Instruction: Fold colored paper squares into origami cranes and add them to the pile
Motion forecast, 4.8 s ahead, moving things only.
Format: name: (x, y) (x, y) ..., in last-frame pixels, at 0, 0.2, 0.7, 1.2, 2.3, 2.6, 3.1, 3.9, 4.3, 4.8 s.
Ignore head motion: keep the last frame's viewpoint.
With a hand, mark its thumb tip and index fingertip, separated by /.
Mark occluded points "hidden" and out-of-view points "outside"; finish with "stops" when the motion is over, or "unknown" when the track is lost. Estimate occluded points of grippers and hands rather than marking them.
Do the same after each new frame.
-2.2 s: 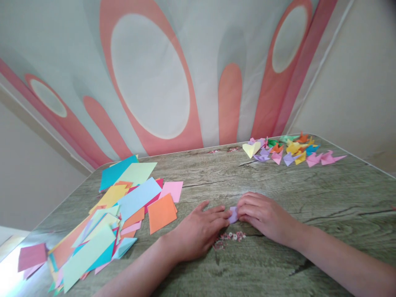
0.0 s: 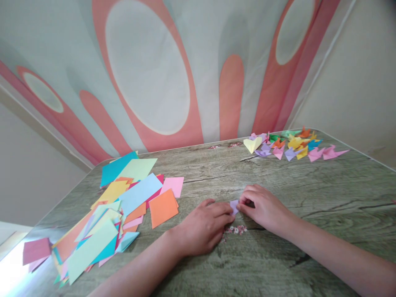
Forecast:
left hand: (222, 231)/(238, 223) (222, 230)/(237, 224) (226, 232)/(242, 218) (226, 231)/(243, 217) (227, 224)/(236, 215) (227, 224)/(238, 209) (228, 225)/(238, 208) (225, 224)/(240, 212) (225, 225)/(239, 216) (227, 228)/(241, 219)
right hand: (238, 205)/(243, 208) (238, 206)/(243, 208) (240, 205)/(243, 207) (239, 206)/(242, 208) (244, 213)/(242, 216) (244, 219)/(240, 219) (243, 225)/(240, 226) (249, 226)/(240, 225) (248, 219)/(245, 226) (242, 206)/(235, 205)

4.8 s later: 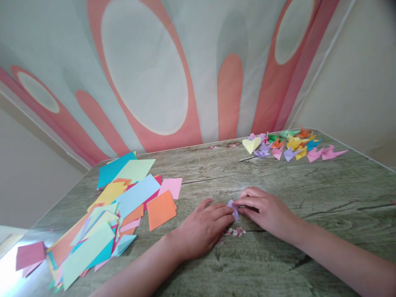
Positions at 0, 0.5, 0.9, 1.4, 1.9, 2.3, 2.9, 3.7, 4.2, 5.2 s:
small folded lavender paper: (233, 209) (233, 209) (234, 209) (233, 209) (234, 208) (233, 208) (233, 209) (235, 211) (228, 199) (231, 207)
left hand: (225, 231)/(240, 222) (224, 230)/(239, 225) (224, 235)/(242, 224) (225, 235)/(241, 224) (226, 233)/(241, 220) (227, 235)/(242, 225) (224, 239)/(242, 229) (230, 215)/(235, 207) (228, 204)/(223, 203) (230, 214)/(225, 211)
right hand: (241, 208)/(234, 207) (237, 207)/(240, 209) (236, 206)/(239, 209) (236, 206)/(239, 209) (237, 206)/(239, 209) (237, 205)/(239, 208) (238, 204)/(241, 206) (244, 207)/(236, 208) (241, 208)/(236, 198) (236, 211)/(232, 205)

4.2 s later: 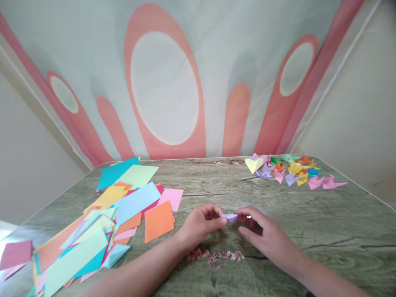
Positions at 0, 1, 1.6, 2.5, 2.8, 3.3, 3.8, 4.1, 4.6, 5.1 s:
small folded lavender paper: (230, 218) (233, 227) (233, 226) (235, 223) (234, 229) (241, 238) (241, 226) (238, 226) (238, 223) (238, 227)
left hand: (230, 223)/(225, 221) (232, 235)/(226, 230) (228, 232)/(226, 224) (230, 225)/(227, 228) (234, 229)/(232, 224) (239, 234)/(232, 239) (238, 230)/(231, 232) (236, 227)/(228, 222) (235, 228)/(229, 225) (233, 228)/(232, 226)
right hand: (242, 229)/(237, 218) (238, 232)/(234, 225) (234, 233)/(239, 232) (237, 225)/(236, 229) (237, 226)/(238, 234) (238, 224)/(242, 236) (246, 216)/(247, 225) (243, 220)/(242, 227) (244, 219)/(243, 224) (243, 222)/(242, 228)

